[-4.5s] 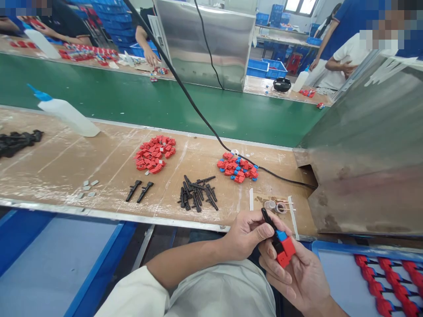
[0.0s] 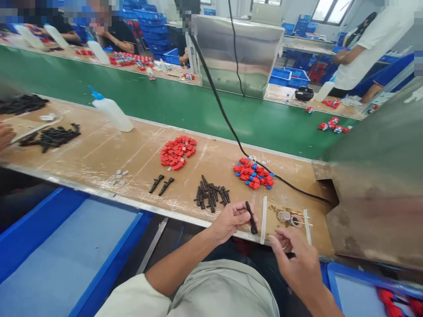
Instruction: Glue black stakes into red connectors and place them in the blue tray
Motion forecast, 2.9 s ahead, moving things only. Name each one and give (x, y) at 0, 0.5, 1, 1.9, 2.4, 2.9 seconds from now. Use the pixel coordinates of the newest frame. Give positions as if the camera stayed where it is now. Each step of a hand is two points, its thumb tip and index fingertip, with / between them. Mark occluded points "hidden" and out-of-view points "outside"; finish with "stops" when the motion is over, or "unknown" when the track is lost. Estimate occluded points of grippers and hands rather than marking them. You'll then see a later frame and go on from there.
black plastic stake: (251, 218) (257, 219) (264, 220) (278, 221) (284, 218) (289, 224)
thin wooden glue swab: hidden (304, 224) (305, 224) (311, 225) (312, 222) (313, 242)
left hand: (253, 215)/(252, 214) (260, 219)/(259, 219) (270, 224)/(265, 221) (285, 223)/(279, 218) (291, 221)/(285, 218) (295, 228)/(291, 223)
right hand: (280, 236)/(280, 232) (304, 224)/(302, 222) (313, 221)/(310, 223) (322, 224)/(316, 225) (321, 222)/(320, 225) (323, 248)/(318, 242)

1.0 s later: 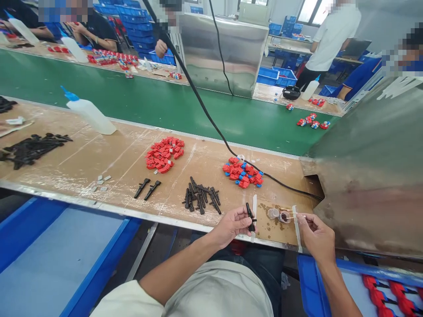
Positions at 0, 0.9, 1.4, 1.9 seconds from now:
black plastic stake: (250, 217) (264, 216) (269, 214) (273, 219)
thin wooden glue swab: (291, 217) (296, 218) (297, 216) (296, 235)
left hand: (255, 221)/(252, 218) (270, 219)/(266, 214) (275, 216)/(271, 213) (279, 222)/(277, 218)
right hand: (298, 215)/(296, 217) (306, 216)/(301, 218) (305, 215)/(305, 218) (305, 239)/(300, 234)

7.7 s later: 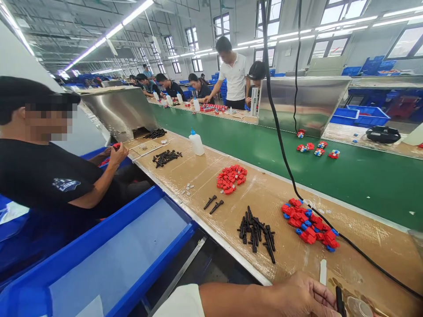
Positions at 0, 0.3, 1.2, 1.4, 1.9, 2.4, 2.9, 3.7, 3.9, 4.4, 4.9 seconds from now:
black plastic stake: (340, 301) outside outside outside outside outside outside outside outside (321, 301) (322, 298)
left hand: outside/(333, 316) outside outside outside outside outside outside outside outside (330, 312)/(324, 302) (328, 307)/(323, 298)

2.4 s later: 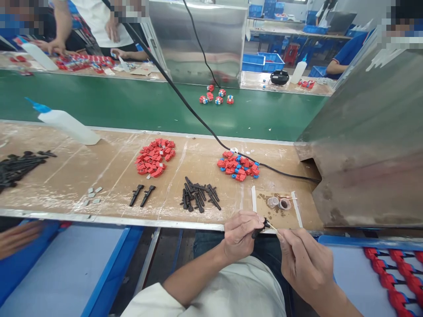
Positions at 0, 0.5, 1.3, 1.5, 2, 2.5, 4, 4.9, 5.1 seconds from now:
black plastic stake: (260, 228) (257, 224) (254, 217) (254, 217) (246, 208) (247, 206) (239, 206) (220, 204) (222, 203)
thin wooden glue swab: (273, 227) (275, 222) (271, 224) (269, 224) (291, 218) (300, 209) hidden hidden hidden
red and blue connector: hidden hidden hidden hidden hidden hidden (224, 184) (237, 191) (242, 196)
left hand: (260, 225)/(266, 226) (261, 227)/(263, 223) (258, 219)/(259, 217) (258, 220)/(259, 216) (249, 211)/(250, 207) (249, 209)/(250, 205) (236, 203)/(244, 207) (216, 201)/(224, 202) (220, 200)/(227, 203)
right hand: (282, 234)/(277, 233) (284, 221)/(281, 229) (278, 227)/(275, 233) (275, 229)/(272, 233) (301, 222)/(299, 229) (303, 210)/(302, 215) (246, 173)/(243, 176) (233, 194)/(234, 190) (234, 195)/(238, 194)

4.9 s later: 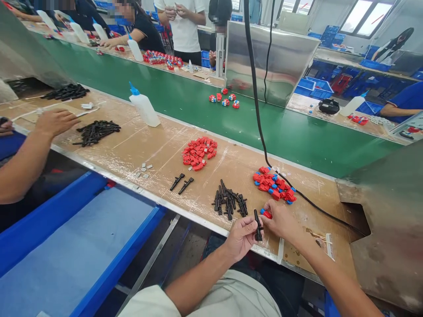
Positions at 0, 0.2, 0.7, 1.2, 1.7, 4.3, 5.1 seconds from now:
black plastic stake: (258, 225) (260, 225) (273, 237) (275, 235) (277, 239) (285, 233) (284, 245)
red and blue connector: (266, 213) (278, 223) (286, 251) (287, 250) (284, 255) (294, 252) (292, 269)
left hand: (258, 223)/(259, 224) (262, 223)/(262, 225) (279, 233)/(268, 239) (283, 234)/(269, 237) (286, 237)/(271, 241) (287, 244)/(298, 242) (281, 259)/(295, 262)
right hand: (262, 216)/(264, 212) (271, 220)/(271, 218) (290, 244)/(275, 234) (291, 248)/(279, 234) (287, 259)/(283, 237) (289, 254)/(291, 243) (284, 265)/(290, 253)

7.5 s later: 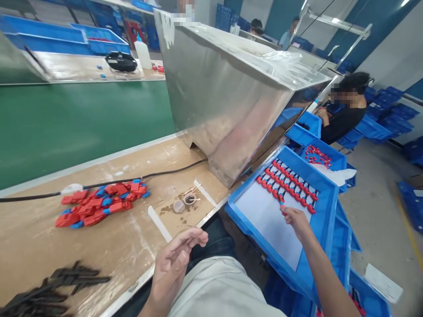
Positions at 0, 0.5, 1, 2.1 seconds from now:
left hand: (183, 253)/(197, 234) (187, 253)/(199, 240) (193, 250)/(204, 241) (187, 245)/(200, 241)
right hand: (277, 204)/(279, 211) (289, 206)/(293, 209) (285, 202)/(288, 203) (283, 202)/(287, 200)

